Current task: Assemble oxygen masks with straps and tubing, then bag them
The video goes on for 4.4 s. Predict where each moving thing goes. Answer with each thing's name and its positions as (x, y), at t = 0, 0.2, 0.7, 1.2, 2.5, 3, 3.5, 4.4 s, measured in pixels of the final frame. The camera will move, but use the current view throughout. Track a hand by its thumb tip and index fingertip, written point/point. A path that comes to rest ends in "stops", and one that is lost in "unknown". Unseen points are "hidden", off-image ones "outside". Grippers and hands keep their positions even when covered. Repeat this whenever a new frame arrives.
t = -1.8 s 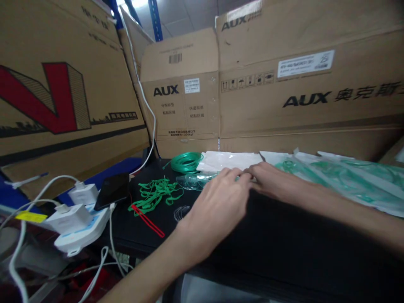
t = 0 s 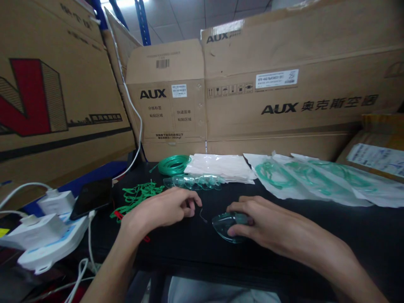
clear green oxygen mask: (230, 226) (228, 225) (232, 221) (232, 219) (231, 198) (231, 189) (231, 190) (227, 173)
metal nose clip strip: (203, 215) (204, 222) (209, 226) (220, 217) (218, 193) (218, 184) (220, 184) (216, 167)
left hand: (194, 213)/(202, 209) (201, 224)/(204, 218) (207, 227)/(209, 227) (219, 215)/(220, 217) (223, 201)/(223, 191) (220, 192)/(221, 179) (222, 189)/(224, 180) (219, 172)/(219, 181)
right hand: (230, 230)/(225, 214) (230, 229)/(223, 214) (234, 222)/(227, 206) (231, 219)/(226, 209) (228, 198)/(218, 185) (226, 198)/(221, 180) (225, 197)/(218, 179) (227, 185)/(224, 163)

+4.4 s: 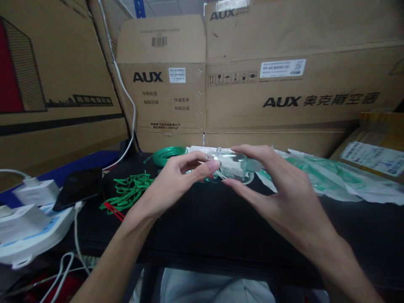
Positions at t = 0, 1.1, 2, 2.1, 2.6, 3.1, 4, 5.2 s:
clear green oxygen mask: (230, 165) (230, 166) (230, 174) (230, 174) (231, 174) (238, 177) (232, 175) (238, 183)
metal nose clip strip: (217, 158) (222, 158) (224, 166) (224, 167) (225, 169) (232, 170) (228, 167) (238, 173)
left hand: (221, 163)/(219, 173) (228, 164)/(224, 173) (224, 171)/(222, 168) (224, 171)/(222, 167) (223, 171)/(222, 166) (228, 175)/(225, 175) (228, 169)/(224, 170) (233, 175)/(229, 179)
right hand: (229, 177)/(227, 153) (235, 167)/(230, 163) (228, 171)/(228, 168) (228, 171)/(228, 169) (229, 173)/(227, 170) (234, 177)/(235, 174) (232, 171)/(230, 169) (239, 178)/(232, 170)

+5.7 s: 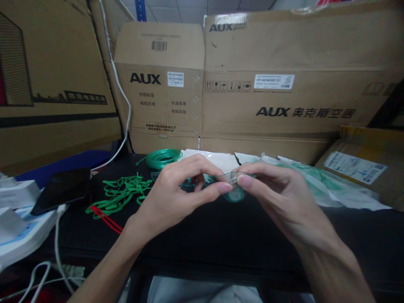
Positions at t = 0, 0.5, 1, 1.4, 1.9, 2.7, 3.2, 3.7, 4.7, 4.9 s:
clear green oxygen mask: (234, 188) (234, 194) (238, 206) (236, 207) (244, 211) (236, 193) (222, 180) (234, 184) (234, 191) (240, 188)
metal nose clip strip: (232, 178) (232, 188) (241, 207) (240, 207) (244, 217) (230, 199) (232, 186) (233, 177) (232, 183) (238, 178)
green elastic strap: hidden hidden hidden hidden hidden hidden hidden hidden (129, 147) (151, 119)
left hand: (230, 187)/(224, 188) (227, 191)/(225, 194) (224, 196)/(231, 208) (236, 213)/(232, 208) (244, 214)/(242, 219) (227, 199)/(232, 200) (236, 196)/(224, 193) (165, 163)/(164, 169) (137, 124)/(135, 123) (157, 87)/(151, 84)
right hand: (235, 182)/(233, 179) (232, 199)/(234, 192) (238, 217)/(242, 209) (235, 216)/(239, 210) (242, 226)/(243, 222) (232, 200)/(225, 188) (217, 190)/(226, 141) (218, 188)/(219, 170) (222, 202)/(217, 173) (229, 197)/(225, 171)

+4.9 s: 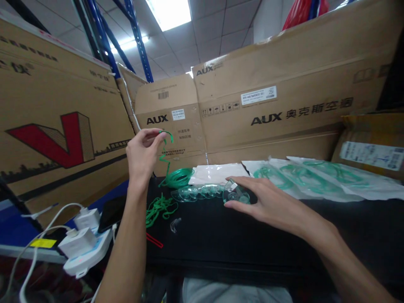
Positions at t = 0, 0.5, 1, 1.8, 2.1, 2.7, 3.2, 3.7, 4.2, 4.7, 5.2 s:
clear green oxygen mask: (236, 194) (250, 189) (253, 207) (247, 204) (243, 202) (241, 202) (242, 203) (238, 205) (235, 206) (224, 196) (217, 199)
metal nose clip strip: (233, 187) (248, 180) (246, 204) (240, 200) (238, 196) (237, 197) (237, 196) (234, 196) hidden hidden hidden
green elastic strap: (165, 154) (205, 199) (206, 221) (204, 222) (206, 215) (205, 215) (205, 214) (207, 215) (212, 214) (209, 207) (212, 202)
left hand: (165, 135)/(162, 132) (208, 184)/(204, 183) (216, 210)/(216, 210) (220, 227)/(220, 227) (224, 219)/(226, 218) (224, 219)/(227, 219) (225, 218)/(227, 217) (230, 218)/(228, 212) (232, 220)/(238, 199) (228, 208)/(228, 190) (226, 205)/(226, 190)
right hand: (226, 203)/(224, 182) (240, 195)/(240, 178) (248, 219)/(239, 193) (239, 216)/(232, 190) (234, 217)/(232, 192) (233, 217)/(231, 195) (233, 218)/(230, 195) (233, 219)/(228, 202) (231, 214)/(228, 204) (233, 190)/(238, 187) (225, 197)/(222, 202)

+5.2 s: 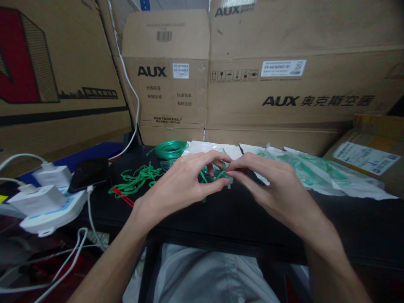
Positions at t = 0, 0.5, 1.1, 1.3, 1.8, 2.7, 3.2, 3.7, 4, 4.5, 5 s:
clear green oxygen mask: (220, 174) (210, 174) (202, 169) (202, 169) (229, 170) (225, 196) (225, 196) (224, 195) (224, 197) (231, 201) (230, 170)
metal nose clip strip: hidden hidden hidden hidden hidden (213, 190) (213, 190) (214, 190) (214, 192) (222, 199) (226, 168)
green elastic strap: (213, 177) (213, 175) (210, 169) (210, 169) (204, 178) (202, 181) (201, 182) (201, 181) (206, 180) (209, 197) (208, 189)
left hand: (230, 182)/(232, 166) (223, 178)/(227, 164) (213, 172)/(218, 160) (213, 174)/(218, 160) (229, 174)/(233, 159) (208, 153)/(204, 155) (208, 155)/(206, 154) (208, 158)/(209, 156) (210, 156)/(213, 155) (202, 196)/(209, 197) (212, 168)/(212, 171)
right hand: (230, 173)/(227, 177) (241, 169)/(240, 172) (253, 165)/(254, 168) (252, 165)/(254, 169) (225, 181)/(223, 150) (223, 202)/(216, 185) (223, 200)/(216, 185) (225, 199)/(216, 186) (230, 198)/(218, 187) (238, 204)/(223, 192) (227, 174)/(222, 162)

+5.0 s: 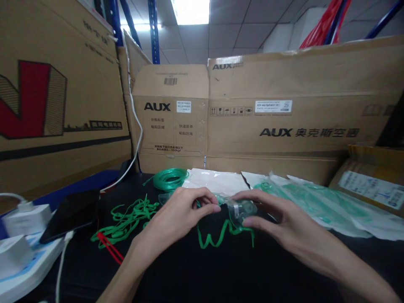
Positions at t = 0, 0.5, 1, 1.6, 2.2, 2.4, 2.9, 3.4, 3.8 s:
clear green oxygen mask: (242, 212) (239, 198) (238, 202) (235, 209) (238, 230) (239, 229) (225, 213) (223, 212) (216, 210)
green elastic strap: (218, 239) (218, 244) (219, 245) (218, 237) (218, 232) (218, 236) (219, 206) (216, 211) (217, 206)
left hand: (220, 208)/(220, 211) (216, 193)/(221, 197) (216, 193)/(220, 197) (225, 203)/(228, 199) (229, 209)/(235, 205) (231, 209)/(237, 203) (242, 210)/(235, 193) (235, 212)/(237, 203) (228, 209)/(227, 200)
right hand: (239, 219)/(231, 201) (246, 212)/(235, 184) (244, 209)/(235, 190) (241, 221)/(234, 196) (234, 206)/(232, 211) (235, 204)/(234, 211) (238, 203)/(235, 208) (239, 205)/(236, 211) (247, 202)/(244, 209)

